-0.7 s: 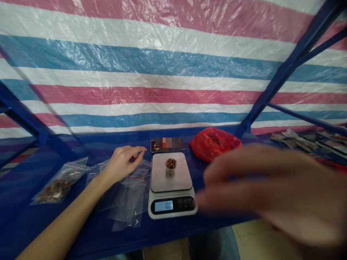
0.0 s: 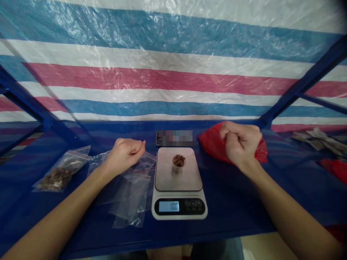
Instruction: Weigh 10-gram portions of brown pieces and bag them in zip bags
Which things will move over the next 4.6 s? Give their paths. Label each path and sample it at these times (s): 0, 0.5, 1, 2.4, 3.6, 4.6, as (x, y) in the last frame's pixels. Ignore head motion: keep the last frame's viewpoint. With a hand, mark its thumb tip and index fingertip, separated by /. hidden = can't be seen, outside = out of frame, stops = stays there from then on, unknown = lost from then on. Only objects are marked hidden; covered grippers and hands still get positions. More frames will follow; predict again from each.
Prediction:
small clear zip bag: hidden (144, 158) (136, 143) (167, 120) (177, 128) (169, 131)
left hand: (146, 144)/(129, 156) (148, 162)/(155, 152) (132, 129)/(130, 131) (174, 139)/(173, 140) (174, 135)/(172, 133) (165, 133)/(171, 119)
right hand: (229, 134)/(224, 144) (210, 137)/(197, 142) (215, 135)/(202, 139) (179, 137)/(174, 140) (183, 131)/(184, 119) (190, 135)/(176, 130)

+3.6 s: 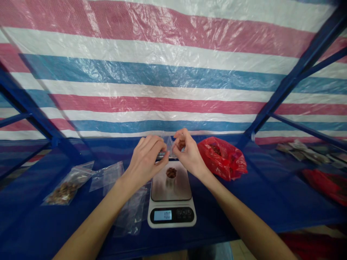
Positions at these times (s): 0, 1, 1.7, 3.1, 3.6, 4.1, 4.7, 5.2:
small clear zip bag: (169, 146) (163, 148) (161, 152) (158, 166) (157, 165) (161, 167) (162, 168) (163, 169)
left hand: (166, 151)/(165, 150) (160, 149)/(164, 138) (162, 151)/(167, 141) (157, 158)/(158, 160) (159, 160)/(159, 159) (160, 160)/(160, 163) (162, 160)/(161, 164) (164, 163)/(163, 166)
right hand: (174, 148)/(175, 138) (178, 151)/(167, 148) (174, 160)/(157, 156) (177, 177)/(172, 158) (172, 186)/(169, 168) (170, 184)/(169, 170) (171, 178)/(172, 166) (169, 179)/(170, 166)

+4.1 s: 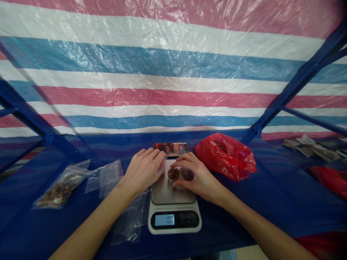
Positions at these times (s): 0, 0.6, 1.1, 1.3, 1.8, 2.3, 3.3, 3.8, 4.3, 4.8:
small clear plastic cup: (173, 176) (176, 173) (175, 172) (174, 172) (168, 165) (142, 149) (167, 135) (183, 126) (199, 154) (201, 163)
small clear zip bag: (162, 167) (163, 167) (165, 169) (165, 170) (162, 166) (142, 152) (141, 153) (143, 155) (139, 150) (140, 153)
portion of brown pieces: (173, 173) (176, 170) (175, 169) (174, 170) (167, 164) (159, 162) (142, 157) (144, 159) (143, 159) (142, 157)
left hand: (161, 159)/(161, 162) (163, 159)/(162, 164) (165, 162)/(165, 165) (165, 163)/(165, 165) (161, 163)/(162, 160) (156, 150)/(153, 147) (154, 142)/(150, 145) (150, 138)/(150, 148) (154, 147)/(144, 137) (149, 138)/(147, 129)
right hand: (172, 185)/(170, 170) (173, 179)/(174, 166) (171, 180)/(173, 166) (169, 181)/(172, 165) (163, 172)/(162, 162) (149, 146)/(151, 153) unknown

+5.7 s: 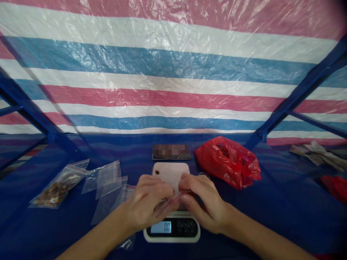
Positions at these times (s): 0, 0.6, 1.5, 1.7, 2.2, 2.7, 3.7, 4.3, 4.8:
small clear zip bag: (168, 204) (180, 167) (151, 149) (152, 150) (165, 161) (172, 173) (171, 176) (171, 171) (170, 175)
portion of brown pieces: (163, 169) (181, 178) (152, 154) (150, 155) (160, 166) (171, 179) hidden hidden (166, 181)
left hand: (177, 193)/(170, 198) (182, 175)/(181, 169) (155, 146)/(150, 148) (159, 149)/(152, 152) (170, 162)/(166, 164) (174, 172)/(180, 171) (175, 176)/(172, 182) (170, 172)/(173, 167) (169, 170)/(173, 167)
right hand: (180, 194)/(179, 195) (189, 155)/(191, 168) (159, 170)/(159, 169) (158, 172)/(158, 173) (174, 155)/(173, 156) (184, 167)/(182, 166) (180, 174)/(177, 173) (178, 167)/(175, 167) (173, 175)/(173, 174)

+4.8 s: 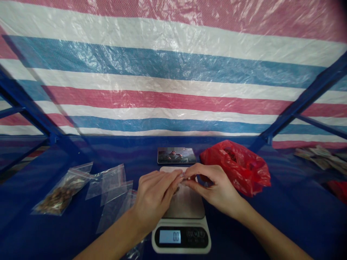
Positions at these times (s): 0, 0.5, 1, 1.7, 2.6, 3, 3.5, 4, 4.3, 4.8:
small clear zip bag: (180, 182) (178, 185) (181, 185) (182, 192) (183, 193) (182, 187) (181, 188) (181, 189) (186, 203) (184, 198)
portion of brown pieces: (177, 189) (176, 192) hidden hidden (181, 203) (181, 194) (180, 196) (180, 198) (186, 213) (184, 208)
left hand: (179, 177)/(183, 174) (178, 177)/(183, 175) (181, 181)/(187, 174) (192, 196)/(193, 177) (180, 175)/(182, 186) (176, 170)/(178, 179) (172, 170)/(173, 184) (181, 173)/(183, 184) (185, 187)/(185, 204) (185, 183)/(186, 195)
right hand: (183, 182)/(183, 181) (186, 185)/(176, 184) (188, 188)/(180, 184) (195, 194)/(184, 196) (192, 178)/(194, 190) (190, 172)/(197, 190) (190, 177)/(196, 192) (185, 175)/(187, 188) (188, 191)/(199, 208) (186, 183)/(191, 196)

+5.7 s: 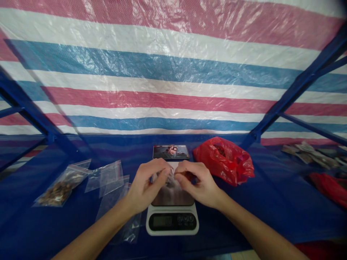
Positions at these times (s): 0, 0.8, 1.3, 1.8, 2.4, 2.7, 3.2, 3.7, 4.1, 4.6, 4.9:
small clear zip bag: (170, 179) (172, 183) (173, 173) (173, 165) (152, 141) (135, 134) (86, 145) (91, 156) (96, 166) stops
portion of brown pieces: (170, 183) (171, 192) (174, 179) (172, 175) (153, 149) (135, 142) (84, 155) (89, 162) (94, 169) stops
left hand: (170, 169)/(174, 180) (172, 167)/(170, 182) (167, 161)/(172, 173) (153, 149)/(158, 160) (159, 150)/(155, 143) (144, 140)/(137, 134) (89, 149)/(79, 139) (114, 154)/(119, 148) (139, 154)/(145, 159) (135, 154)/(140, 160) (131, 155)/(136, 163)
right hand: (174, 176)/(179, 183) (172, 171)/(180, 186) (177, 160)/(181, 175) (183, 154)/(183, 166) (199, 143)/(189, 135) (205, 139)/(198, 136) (198, 145)/(191, 143) (199, 145)/(191, 140) (210, 158)/(210, 159) (217, 158)/(207, 157) (213, 156)/(202, 152)

